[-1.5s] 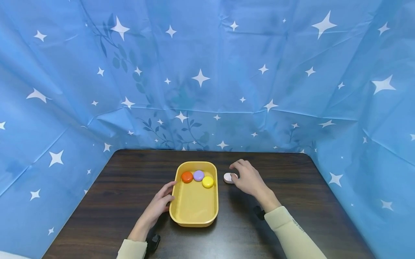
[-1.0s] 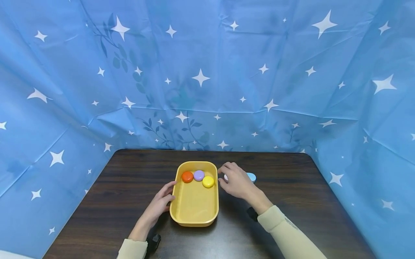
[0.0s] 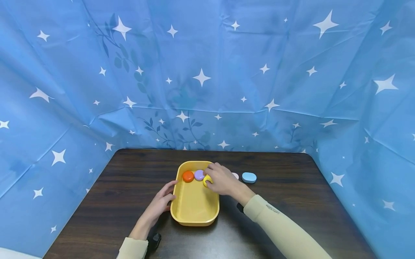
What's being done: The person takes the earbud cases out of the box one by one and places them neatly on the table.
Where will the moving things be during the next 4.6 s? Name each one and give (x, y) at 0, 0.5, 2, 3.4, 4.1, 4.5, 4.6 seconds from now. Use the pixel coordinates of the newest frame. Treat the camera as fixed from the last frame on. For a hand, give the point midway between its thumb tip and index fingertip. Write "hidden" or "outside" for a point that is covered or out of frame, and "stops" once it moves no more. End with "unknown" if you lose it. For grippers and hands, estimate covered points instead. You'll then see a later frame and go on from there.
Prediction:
round yellow earbud case: (207, 181) hidden hidden (196, 191) stops
right hand: (208, 181) (205, 181) (202, 184) (198, 195) stops

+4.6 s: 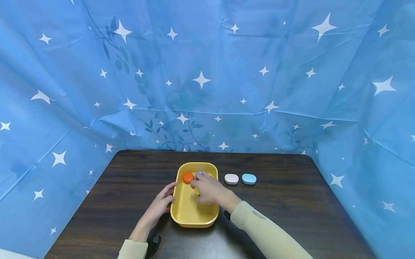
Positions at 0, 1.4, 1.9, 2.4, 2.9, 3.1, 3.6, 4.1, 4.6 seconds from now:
round yellow earbud case: (198, 191) (213, 184) (220, 182) (228, 180) (239, 177) (243, 175) (252, 171) (259, 172) (261, 176)
right hand: (198, 195) (214, 187) (220, 185) (228, 183) (240, 178) (243, 177) (252, 173) (260, 174) (262, 179)

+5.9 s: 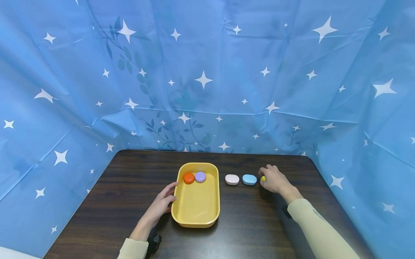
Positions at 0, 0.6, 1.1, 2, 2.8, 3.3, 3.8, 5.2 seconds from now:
right hand: (264, 179) (257, 175) (246, 176) (226, 175) (211, 173) (206, 173) (203, 173) (200, 181)

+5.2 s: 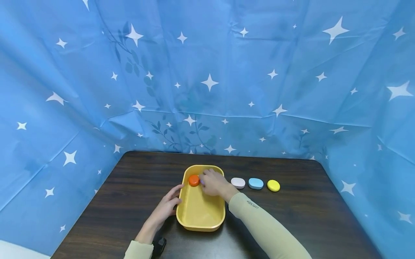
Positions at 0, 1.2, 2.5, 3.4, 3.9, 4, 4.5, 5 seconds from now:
round purple earbud case: (202, 181) hidden (204, 193) (212, 191) (222, 188) (225, 187) (234, 187) (244, 184)
right hand: (205, 184) (203, 193) (204, 195) (213, 194) (222, 191) (224, 191) (233, 190) (245, 186)

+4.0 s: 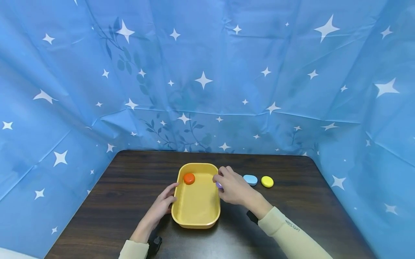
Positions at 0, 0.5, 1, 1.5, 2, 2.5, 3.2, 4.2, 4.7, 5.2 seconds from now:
round purple earbud case: (220, 185) (229, 184) (239, 181) (247, 180) (259, 177) (268, 174) (278, 178) (280, 182) (281, 183) (283, 184)
right hand: (219, 188) (228, 187) (239, 183) (248, 182) (260, 179) (270, 175) (279, 179) (282, 184) (281, 180) (276, 171)

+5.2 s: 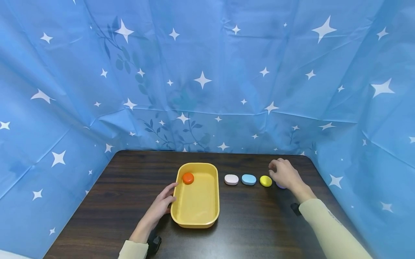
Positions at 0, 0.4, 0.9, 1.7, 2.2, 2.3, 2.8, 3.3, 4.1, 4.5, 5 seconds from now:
right hand: (274, 171) (268, 168) (256, 166) (236, 165) (224, 165) (222, 164) (210, 165) (200, 167) (194, 174) (192, 179) (190, 183)

